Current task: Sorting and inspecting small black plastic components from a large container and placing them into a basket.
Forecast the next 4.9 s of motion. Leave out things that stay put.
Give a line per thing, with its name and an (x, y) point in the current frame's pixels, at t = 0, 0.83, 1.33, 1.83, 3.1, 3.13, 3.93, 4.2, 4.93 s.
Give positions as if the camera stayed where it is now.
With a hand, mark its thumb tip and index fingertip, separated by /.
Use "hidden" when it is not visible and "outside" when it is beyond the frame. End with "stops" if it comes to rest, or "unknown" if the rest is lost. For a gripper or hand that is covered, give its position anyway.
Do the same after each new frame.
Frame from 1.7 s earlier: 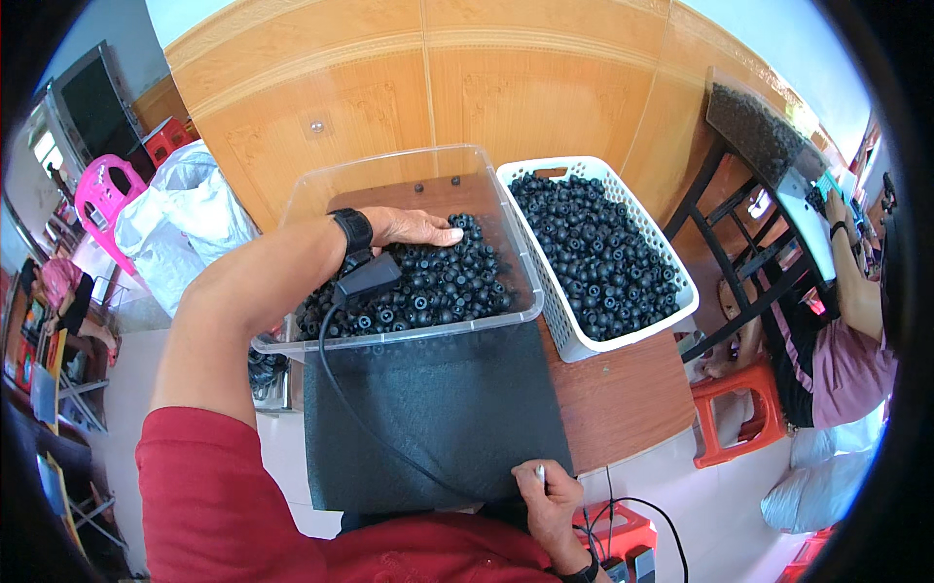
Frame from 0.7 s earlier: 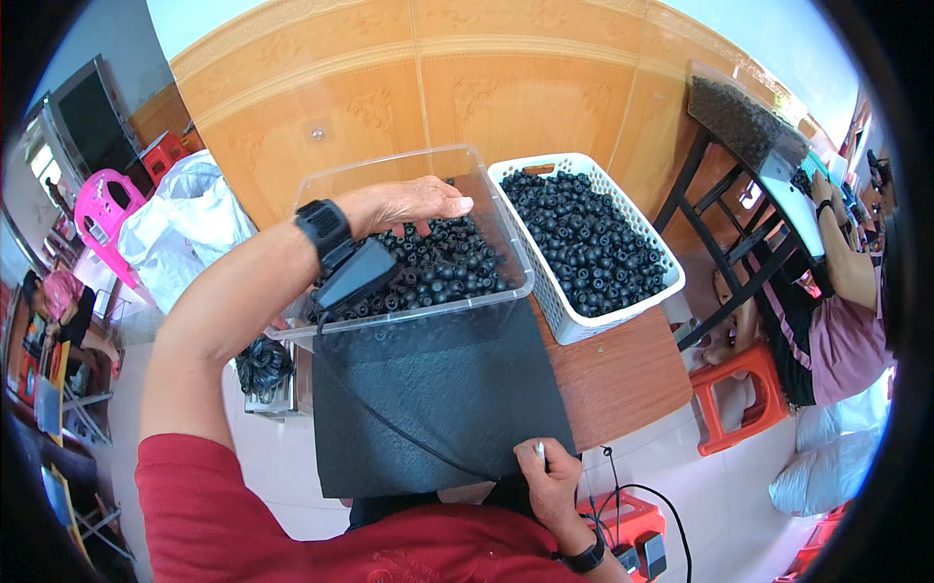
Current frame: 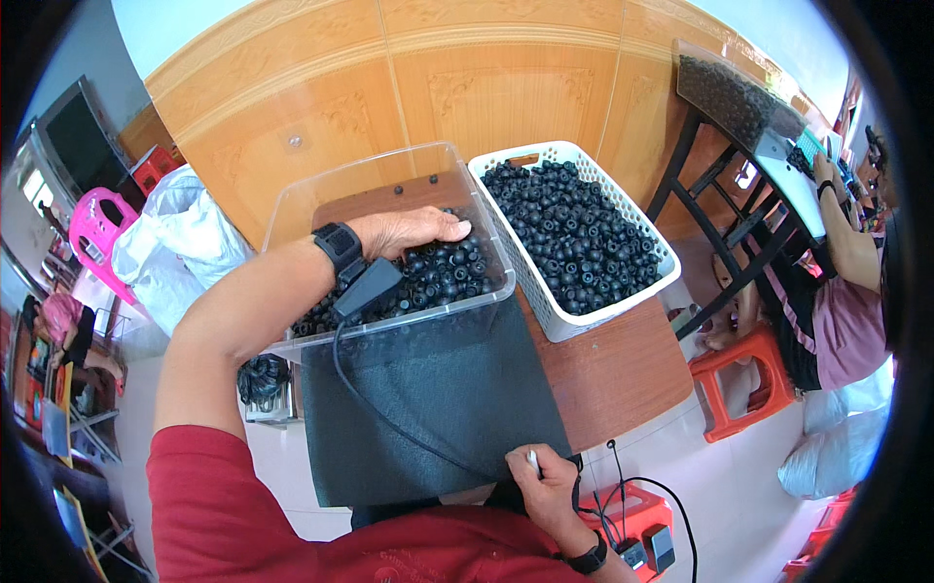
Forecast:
small white craft knife: (533, 462) (536, 457) (536, 456) (533, 455) (514, 463) (514, 463) (505, 466) stops
small round black plastic component: hidden hidden hidden hidden (475, 456) (475, 456) (469, 442) (461, 435) (465, 459)
left hand: (467, 233)/(468, 251) (392, 275)/(399, 255) (359, 332)/(347, 334) (332, 298)/(344, 300) (469, 471)/(481, 448) (469, 469)/(480, 448) (469, 456)/(478, 428) (454, 445)/(463, 423) (461, 477)/(470, 449)
right hand: (508, 461)/(510, 465) (512, 458)/(511, 463) (511, 456)/(514, 463) (508, 456)/(511, 462) (482, 465)/(484, 462) (482, 465)/(483, 462) (477, 465)/(482, 458) (476, 467)/(479, 460) (471, 470)/(477, 464)

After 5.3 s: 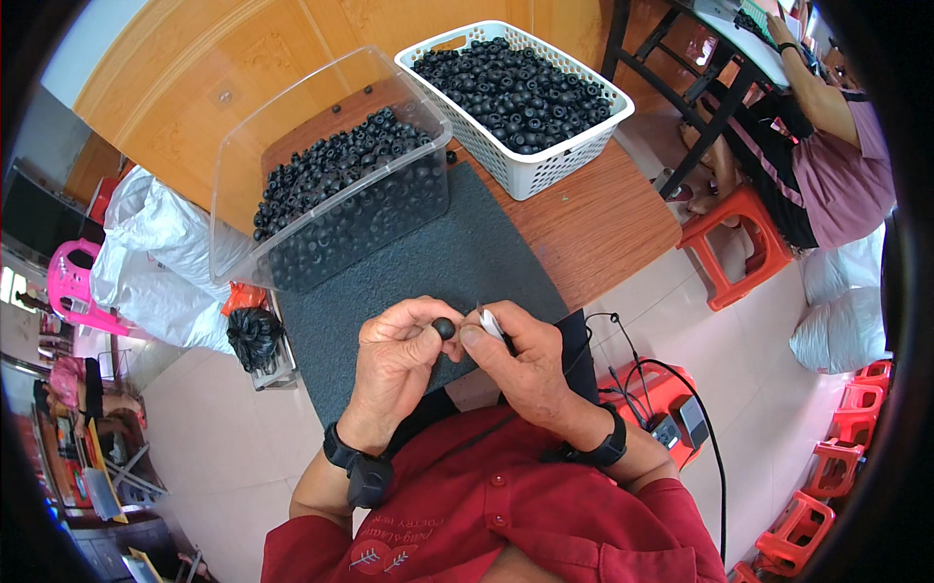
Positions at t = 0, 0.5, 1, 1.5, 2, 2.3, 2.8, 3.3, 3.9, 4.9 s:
small white craft knife: (490, 325) (468, 320) (472, 319) (475, 325) (471, 341) (482, 324) (496, 323) (527, 317) (524, 328) (508, 336)
small round black plastic component: (442, 328) (438, 320) (445, 320) (449, 323) (446, 330) (448, 320) (462, 327) (496, 248) hidden hidden
left hand: (431, 341)/(449, 320) (423, 329)/(441, 315) (430, 328)/(447, 314) (434, 329)/(450, 316) (433, 334)/(448, 323) (435, 327)/(446, 310) (459, 341)/(462, 322) (489, 254)/(492, 247) (427, 109)/(429, 101) (318, 198)/(314, 194)
right hand: (461, 338)/(461, 337) (463, 335)/(455, 332) (463, 331)/(461, 335) (455, 342)/(470, 326) (446, 352)/(475, 336) (455, 345)/(468, 336) (471, 336)/(472, 340) (509, 329)/(499, 336) (505, 340)/(503, 349) (490, 349)/(491, 358)

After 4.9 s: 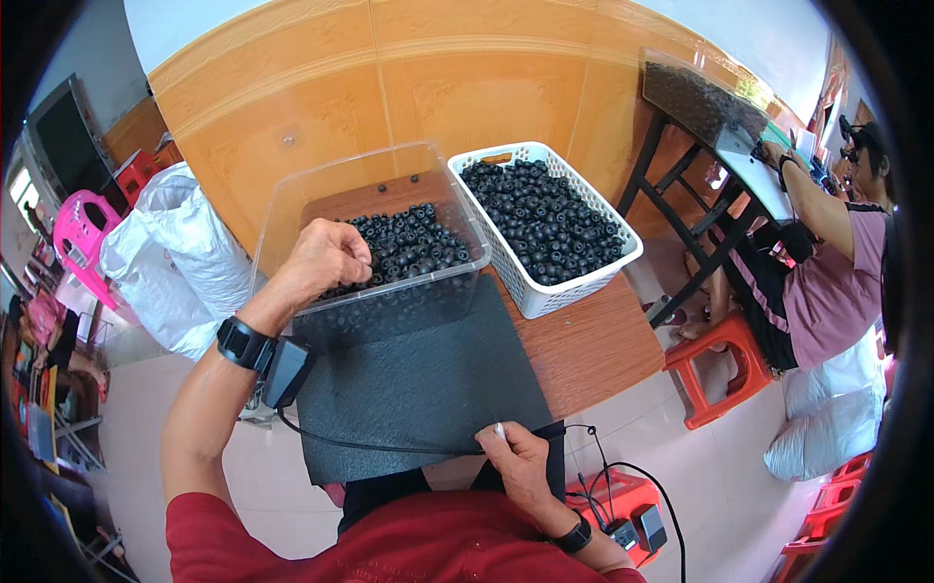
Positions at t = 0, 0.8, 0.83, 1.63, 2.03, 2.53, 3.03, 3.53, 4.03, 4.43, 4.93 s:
small white craft knife: (499, 431) (496, 432) (495, 433) (497, 419) (499, 422) (481, 422) (486, 428) (483, 433) (517, 419) (520, 422) (492, 425)
small round black plastic component: hidden (439, 384) (440, 389) (465, 422) (460, 421) (460, 419) (465, 422) (468, 423) (493, 371) hidden hidden
left hand: (362, 275)/(359, 271) (435, 398)/(439, 376) (436, 402)/(439, 380) (464, 437)/(468, 419) (456, 432)/(461, 412) (453, 431)/(459, 410) (457, 433)/(462, 412) (458, 428)/(464, 415) (495, 374)/(494, 367) (528, 240)/(524, 234) (361, 281)/(364, 275)
right hand: (481, 440)/(480, 447) (476, 442)/(475, 436) (475, 443)/(474, 437) (477, 429)/(474, 428) (474, 434)/(474, 428) (462, 435)/(471, 424) (460, 438)/(481, 418) (463, 440)/(475, 424) (509, 429)/(498, 428) (513, 435)/(501, 432) (487, 437)/(476, 438)

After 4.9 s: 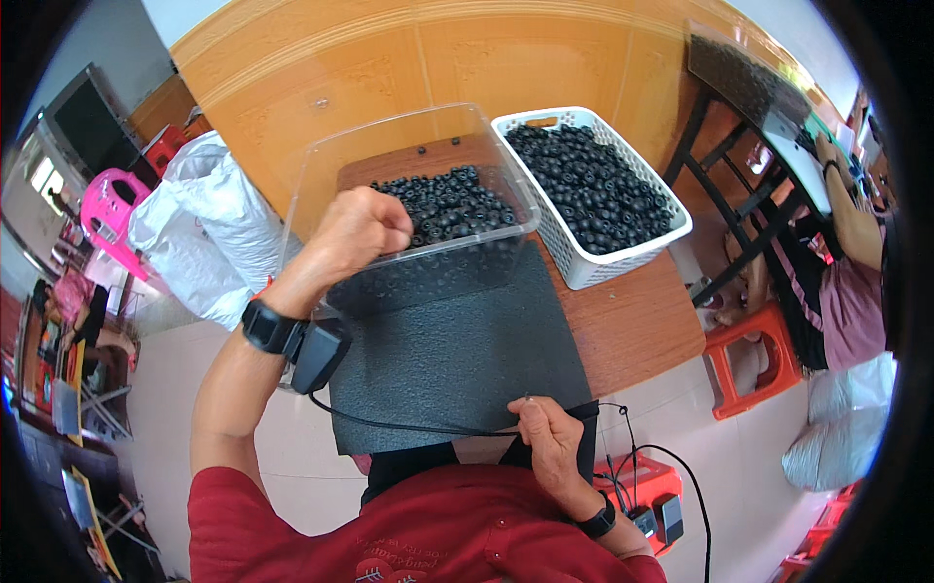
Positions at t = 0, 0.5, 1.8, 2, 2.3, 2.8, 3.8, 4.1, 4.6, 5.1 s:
small round black plastic component: hidden hidden (421, 313) (451, 349) (469, 367) (491, 398) stops
left hand: (397, 244)/(400, 238) (404, 265)/(400, 255) (419, 341)/(428, 305) (448, 367)/(454, 338) (465, 389)/(469, 357) (495, 417)/(496, 393) (480, 398)/(488, 377) (483, 400)/(488, 380) stops
right hand: (523, 412)/(511, 412) (528, 415)/(515, 416) (519, 410)/(506, 409) (511, 413)/(508, 406) (509, 411)/(509, 399) (506, 404)/(505, 408) (503, 401)/(498, 398) (498, 405)/(497, 399) (500, 404)/(506, 396) (494, 408)/(505, 396)

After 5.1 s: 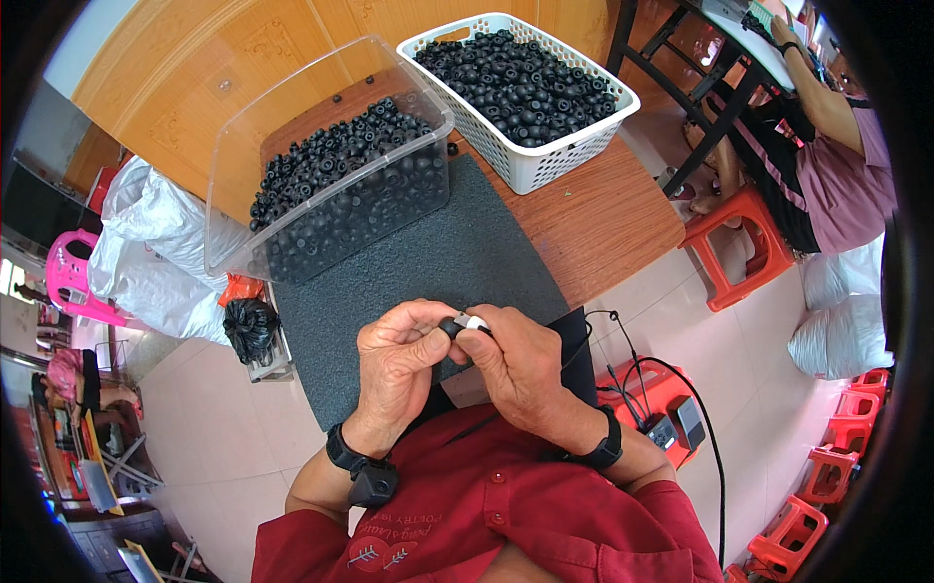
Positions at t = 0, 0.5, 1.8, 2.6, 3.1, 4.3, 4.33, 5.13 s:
small white craft knife: (477, 324) (478, 331) (500, 321) (481, 330) (482, 332) (502, 329) (502, 327) (535, 321)
small round black plastic component: (450, 326) (452, 332) (463, 332) (456, 329) (458, 331) (466, 338) (467, 337) hidden
left hand: (438, 342)/(447, 320) (432, 336)/(450, 323) (454, 347)/(463, 323) (434, 327)/(452, 321) (439, 329)/(454, 322) (455, 341)/(467, 327) (454, 341)/(466, 327) (502, 47)/(483, 37)
right hand: (454, 345)/(465, 328) (449, 352)/(471, 324) (471, 337)/(476, 344) (452, 353)/(474, 322) (450, 356)/(480, 327) (476, 341)/(478, 352) (477, 340)/(478, 351) (511, 332)/(510, 340)

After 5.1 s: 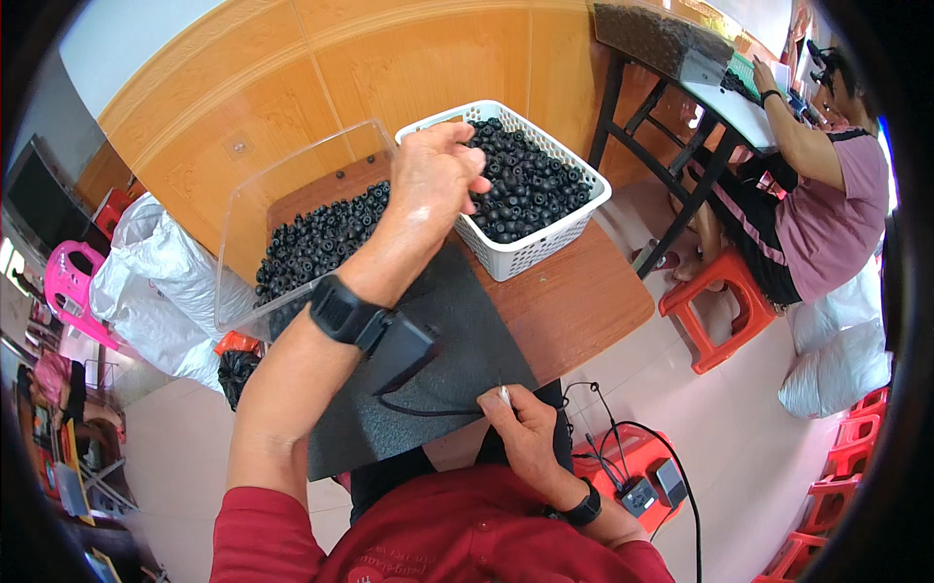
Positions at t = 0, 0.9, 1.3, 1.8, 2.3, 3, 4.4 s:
small white craft knife: (505, 395) (486, 402) (480, 403) (480, 402) (473, 402) (454, 395) (471, 389)
small round black plastic component: hidden hidden hidden (332, 280) (400, 376) (434, 394) (443, 395)
left hand: (481, 155)/(468, 141) (347, 280)/(339, 281) (342, 281)/(331, 281) (323, 290)/(327, 272) (389, 383)/(401, 372) (426, 403)/(433, 388) (432, 401)/(443, 392)
right hand: (482, 404)/(482, 411) (466, 411)/(465, 416) (461, 414)/(461, 419) (460, 414)/(461, 419) (451, 416)/(455, 407) (442, 406)/(443, 402) (457, 403)/(454, 400)

